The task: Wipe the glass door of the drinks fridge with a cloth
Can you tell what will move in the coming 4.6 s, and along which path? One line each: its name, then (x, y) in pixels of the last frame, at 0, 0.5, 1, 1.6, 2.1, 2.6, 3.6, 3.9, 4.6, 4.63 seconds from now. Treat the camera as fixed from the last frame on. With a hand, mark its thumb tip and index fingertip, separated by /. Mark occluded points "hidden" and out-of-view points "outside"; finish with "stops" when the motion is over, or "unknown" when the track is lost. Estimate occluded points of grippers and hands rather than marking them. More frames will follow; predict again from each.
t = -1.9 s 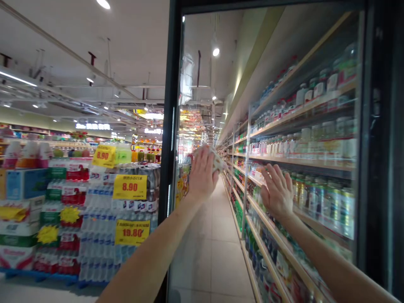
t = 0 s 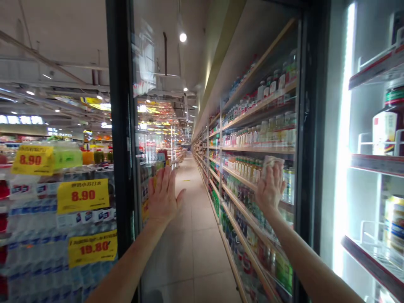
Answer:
pale wiping cloth: (272, 169) (267, 174) (271, 184) (220, 199) (242, 158) (247, 130) (252, 110) (237, 112) (233, 137) (247, 133)
left hand: (182, 188)/(174, 170) (182, 188)/(173, 170) (180, 189)/(173, 170) (181, 189)/(173, 171) (180, 189)/(173, 172) (179, 185)/(175, 167) (170, 158)/(160, 140) stops
right hand: (256, 180)/(263, 165) (251, 187)/(257, 172) (259, 199)/(265, 184) (230, 213)/(219, 200) (240, 172)/(237, 157) (235, 148)/(236, 130) (243, 123)/(248, 107) (225, 130)/(224, 113) (229, 157)/(227, 140) (234, 155)/(235, 137)

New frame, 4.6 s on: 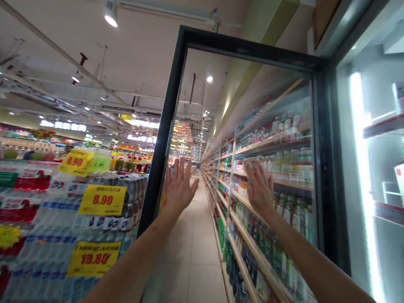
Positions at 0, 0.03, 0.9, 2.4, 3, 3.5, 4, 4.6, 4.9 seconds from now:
pale wiping cloth: (252, 167) (266, 166) (270, 174) (254, 202) (280, 204) (260, 209) (294, 224) (238, 234) (282, 232)
left hand: (196, 179)/(190, 162) (196, 179)/(190, 162) (210, 200)/(211, 182) (210, 211)/(208, 194) (210, 213)/(209, 195) (210, 212)/(209, 194) (211, 213)/(209, 194) (212, 237)/(214, 217) (211, 236)/(213, 217)
right hand: (247, 185)/(247, 169) (252, 184)/(254, 168) (256, 190)/(262, 174) (246, 221)/(248, 203) (268, 220)/(273, 204) (252, 226)/(253, 210) (277, 235)/(286, 220) (239, 255)/(238, 235) (265, 246)/(274, 230)

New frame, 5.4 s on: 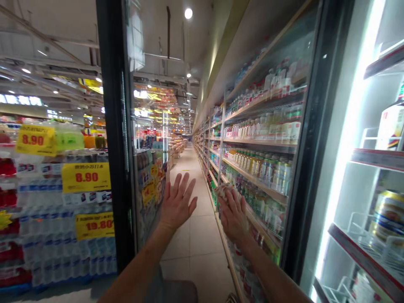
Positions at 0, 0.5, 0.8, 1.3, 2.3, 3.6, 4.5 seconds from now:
pale wiping cloth: (225, 194) (236, 179) (216, 183) (269, 163) (239, 160) (268, 103) (227, 122)
left hand: (196, 196)/(195, 179) (196, 196)/(195, 180) (197, 196)/(196, 180) (196, 196)/(196, 180) (195, 195)/(195, 179) (179, 152)/(172, 131) (178, 153)/(172, 133)
right hand: (230, 204)/(227, 190) (228, 195)/(226, 181) (221, 194)/(212, 182) (251, 180)/(259, 166) (230, 176)/(227, 163) (256, 115)/(261, 99) (226, 138)/(220, 122)

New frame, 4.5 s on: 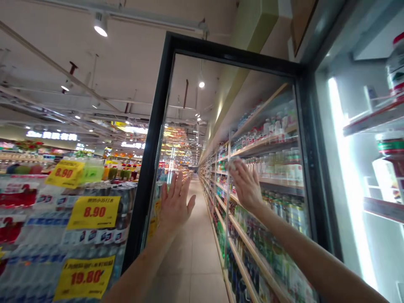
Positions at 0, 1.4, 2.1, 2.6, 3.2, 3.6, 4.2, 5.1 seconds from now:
pale wiping cloth: (235, 166) (191, 175) (225, 226) (241, 207) (220, 241) (236, 228) (243, 217) (278, 217)
left hand: (192, 193)/(190, 176) (162, 225)/(164, 204) (192, 230)/(194, 211) (190, 226)/(191, 208) (191, 239)/(195, 221) (190, 236)/(194, 218) stops
right hand: (235, 179)/(229, 166) (192, 200)/(184, 183) (229, 241)/(218, 228) (237, 236)/(233, 218) (230, 253)/(220, 237) (239, 242)/(235, 225) (241, 232)/(242, 214) (268, 234)/(272, 217)

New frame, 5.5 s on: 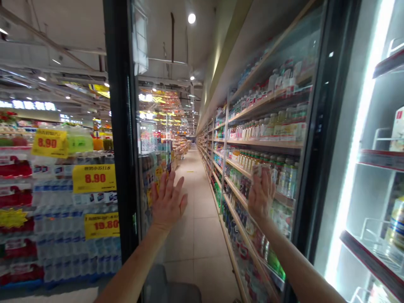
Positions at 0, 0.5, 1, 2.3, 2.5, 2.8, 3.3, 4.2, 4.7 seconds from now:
pale wiping cloth: (261, 173) (252, 159) (230, 161) (210, 135) (205, 126) (162, 202) (165, 217) (187, 96) (251, 93)
left hand: (184, 193)/(184, 177) (185, 193)/(183, 178) (184, 194)/(183, 178) (184, 194)/(183, 179) (174, 198)/(177, 183) (141, 197)/(138, 180) (144, 200)/(139, 182) (163, 170)/(151, 151) (200, 125)/(195, 102)
right hand: (249, 188)/(253, 174) (239, 178)/(243, 161) (235, 172)/(231, 157) (209, 155)/(202, 141) (201, 145)/(196, 127) (171, 216)/(155, 211) (178, 227)/(163, 223) (193, 120)/(184, 102) (244, 111)/(243, 91)

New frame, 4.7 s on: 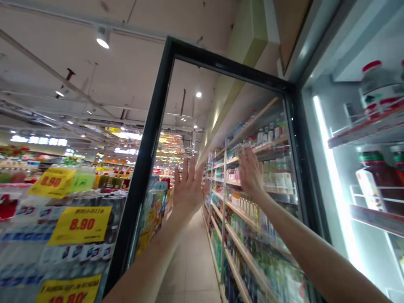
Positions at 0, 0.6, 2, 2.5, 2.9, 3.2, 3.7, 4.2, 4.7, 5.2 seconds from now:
pale wiping cloth: (244, 154) (281, 167) (244, 193) (245, 205) (249, 200) (239, 204) (240, 210) (265, 204) (247, 208) (254, 211)
left hand: (207, 179)/(204, 162) (206, 180)/(203, 164) (215, 226)/(212, 203) (213, 224)/(210, 202) (209, 226)/(207, 205) (204, 236)/(202, 214) stops
right hand: (241, 167)/(239, 152) (268, 170)/(274, 156) (242, 209)/(241, 191) (246, 219)/(244, 203) (241, 215)/(243, 198) (236, 221)/(237, 204) (239, 225)/(235, 209) (251, 219)/(256, 202) (237, 226)/(239, 207) (249, 226)/(250, 210)

